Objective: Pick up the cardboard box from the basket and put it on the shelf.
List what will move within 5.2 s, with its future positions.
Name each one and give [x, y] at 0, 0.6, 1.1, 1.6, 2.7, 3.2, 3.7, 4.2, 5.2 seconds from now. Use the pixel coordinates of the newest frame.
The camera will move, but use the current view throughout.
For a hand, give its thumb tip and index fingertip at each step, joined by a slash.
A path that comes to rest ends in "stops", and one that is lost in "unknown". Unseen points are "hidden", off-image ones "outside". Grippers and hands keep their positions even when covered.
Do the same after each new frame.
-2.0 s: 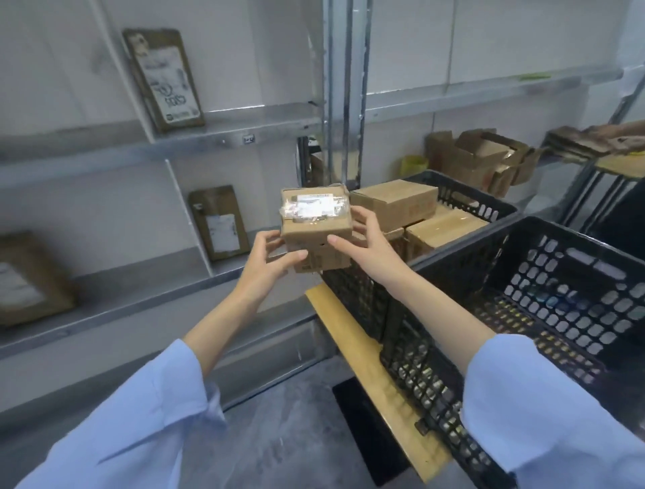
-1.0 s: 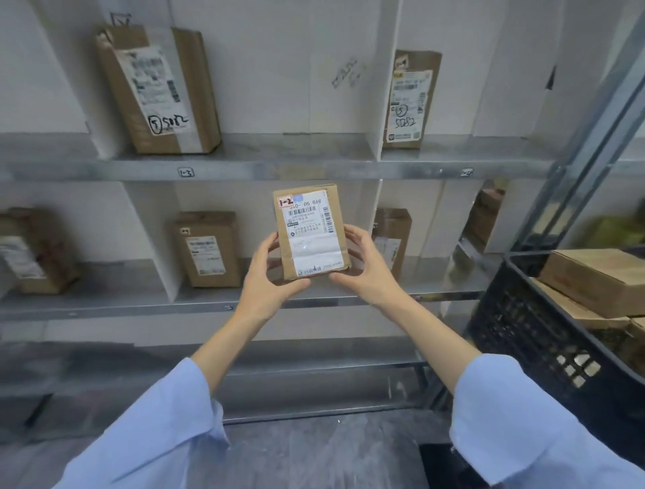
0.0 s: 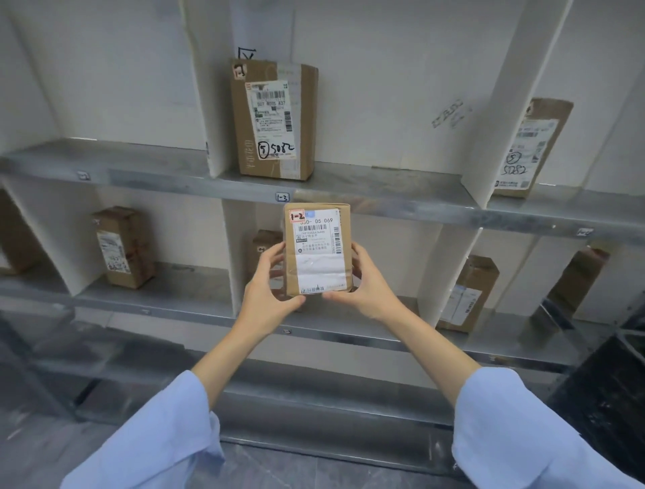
small cardboard box with white label: [319, 248] [161, 232] [37, 160] [49, 98] [66, 114] stops
left hand: [306, 295]/[286, 243] [159, 281]/[114, 230] [0, 213]/outside outside outside [63, 230]/[102, 198] [347, 361]/[381, 303] [636, 476]/outside outside
right hand: [319, 294]/[341, 242] [169, 279]/[186, 209] [30, 214]/[64, 144] [45, 143]/[69, 93] [55, 141]/[78, 108] [128, 227]/[165, 198] [417, 409]/[487, 384] outside outside

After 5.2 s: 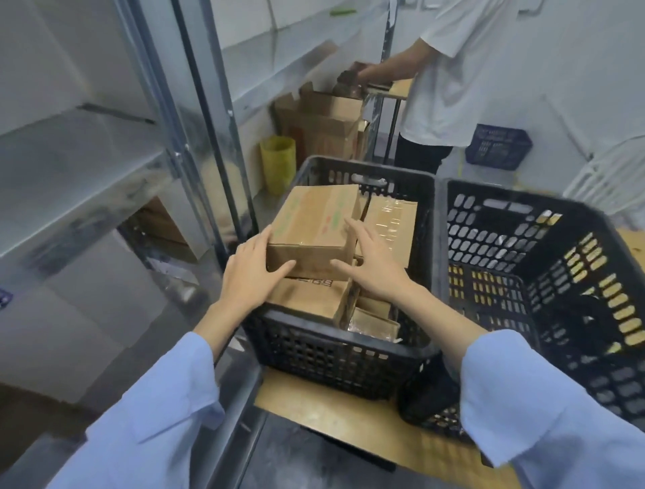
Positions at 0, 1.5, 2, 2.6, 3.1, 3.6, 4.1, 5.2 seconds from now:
cardboard box with green-printed tape: [314, 228] [362, 231] [391, 350] hidden hidden hidden hidden hidden
left hand: [294, 258]/[269, 223] [346, 275]/[292, 223] [367, 411]/[285, 373] unknown
right hand: [330, 261]/[345, 214] [385, 262]/[406, 208] [422, 372]/[435, 274] unknown

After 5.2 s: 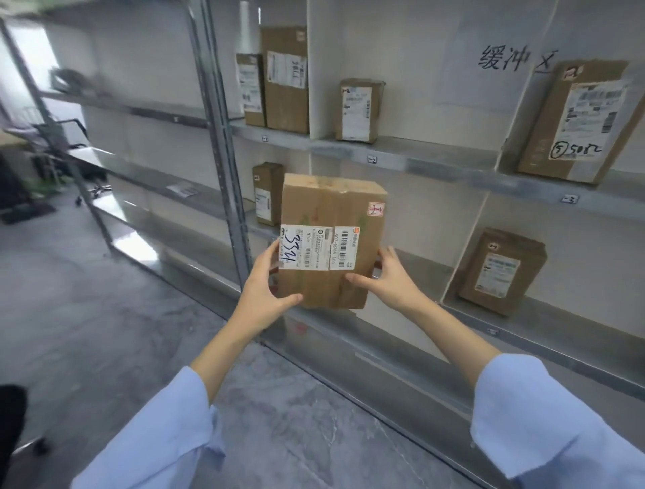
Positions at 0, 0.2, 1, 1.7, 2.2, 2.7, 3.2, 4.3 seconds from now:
cardboard box with green-printed tape: [329, 242] [293, 222] [247, 188] [268, 194] [286, 194] [289, 197] [275, 186] hidden
left hand: [304, 294]/[281, 238] [275, 265]/[254, 219] [232, 205]/[223, 181] [228, 199]/[232, 188] [240, 209]/[244, 197] [241, 211]/[246, 200] [265, 221]/[274, 209] outside
right hand: [345, 274]/[359, 240] [309, 243]/[328, 213] [255, 197]/[276, 173] [276, 214]/[300, 198] [290, 215]/[315, 200] [289, 225]/[308, 221] [279, 229]/[299, 217] outside

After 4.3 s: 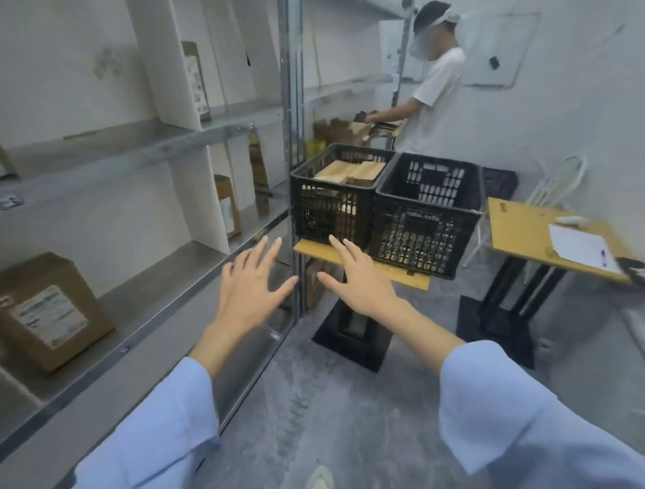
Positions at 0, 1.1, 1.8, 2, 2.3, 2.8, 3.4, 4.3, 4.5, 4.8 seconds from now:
long cardboard box with clear tape: [367, 172] [367, 172] [367, 172] [370, 171] [369, 175] [369, 168] [353, 134] [298, 133] [291, 142] [274, 158]
left hand: [295, 274]/[279, 236] [344, 165]/[335, 151] [358, 171]/[354, 157] [359, 178]/[358, 163] [360, 181]/[357, 165] [360, 174]/[360, 159] [352, 146]/[342, 127] [320, 144]/[280, 127] [321, 149]/[270, 140] [295, 182]/[261, 164]
right hand: [319, 270]/[331, 232] [357, 167]/[364, 152] [360, 180]/[373, 162] [364, 185]/[379, 166] [361, 189]/[379, 172] [359, 179]/[378, 169] [352, 150]/[363, 133] [312, 150]/[304, 124] [307, 157]/[300, 129] [303, 184]/[292, 150]

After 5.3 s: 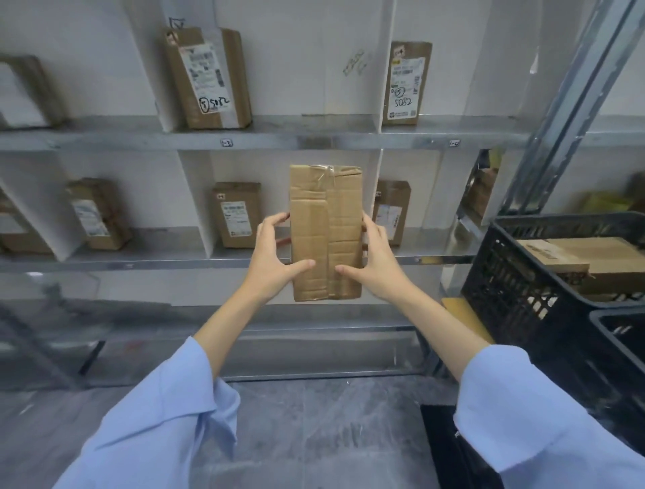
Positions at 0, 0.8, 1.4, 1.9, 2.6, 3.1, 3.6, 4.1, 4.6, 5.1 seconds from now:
long cardboard box with clear tape: [326, 232] [218, 237] [202, 242] [192, 226] [197, 229] [189, 224] [189, 216] [159, 208] [38, 185] outside
left hand: [315, 259]/[288, 214] [218, 262]/[188, 218] [206, 278]/[162, 227] [207, 281]/[157, 246] [197, 289]/[151, 242] [197, 293]/[150, 245] [201, 287]/[139, 233] [161, 278]/[104, 231] [44, 247]/outside outside
right hand: [331, 264]/[358, 209] [244, 256]/[269, 211] [241, 287]/[249, 217] [248, 279]/[233, 211] [238, 276]/[254, 213] [246, 276]/[257, 224] [227, 274]/[247, 211] [196, 257]/[212, 204] [64, 223]/[98, 178] [5, 148]/[52, 114]

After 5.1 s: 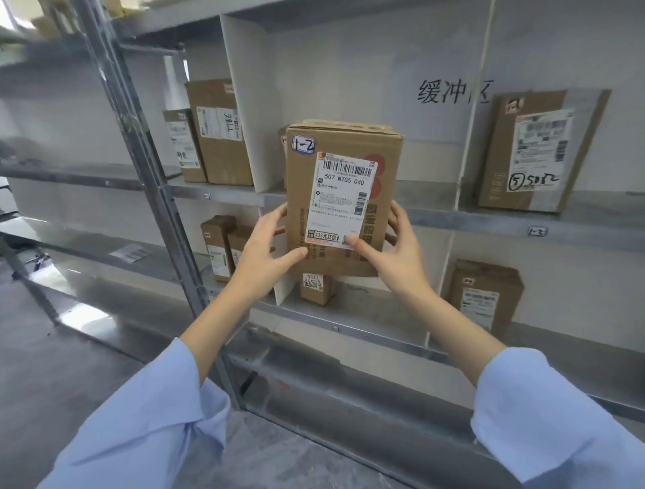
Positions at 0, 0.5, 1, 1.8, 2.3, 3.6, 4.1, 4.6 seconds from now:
long cardboard box with clear tape: [341, 199] [381, 135] [384, 141] [372, 145] hidden hidden hidden hidden
left hand: [305, 244]/[289, 200] [317, 210]/[311, 186] [326, 203]/[320, 182] [390, 278]/[394, 241] outside outside outside outside
right hand: [347, 236]/[384, 196] [385, 161]/[416, 140] [389, 167]/[421, 142] [458, 265]/[489, 226] outside outside outside outside

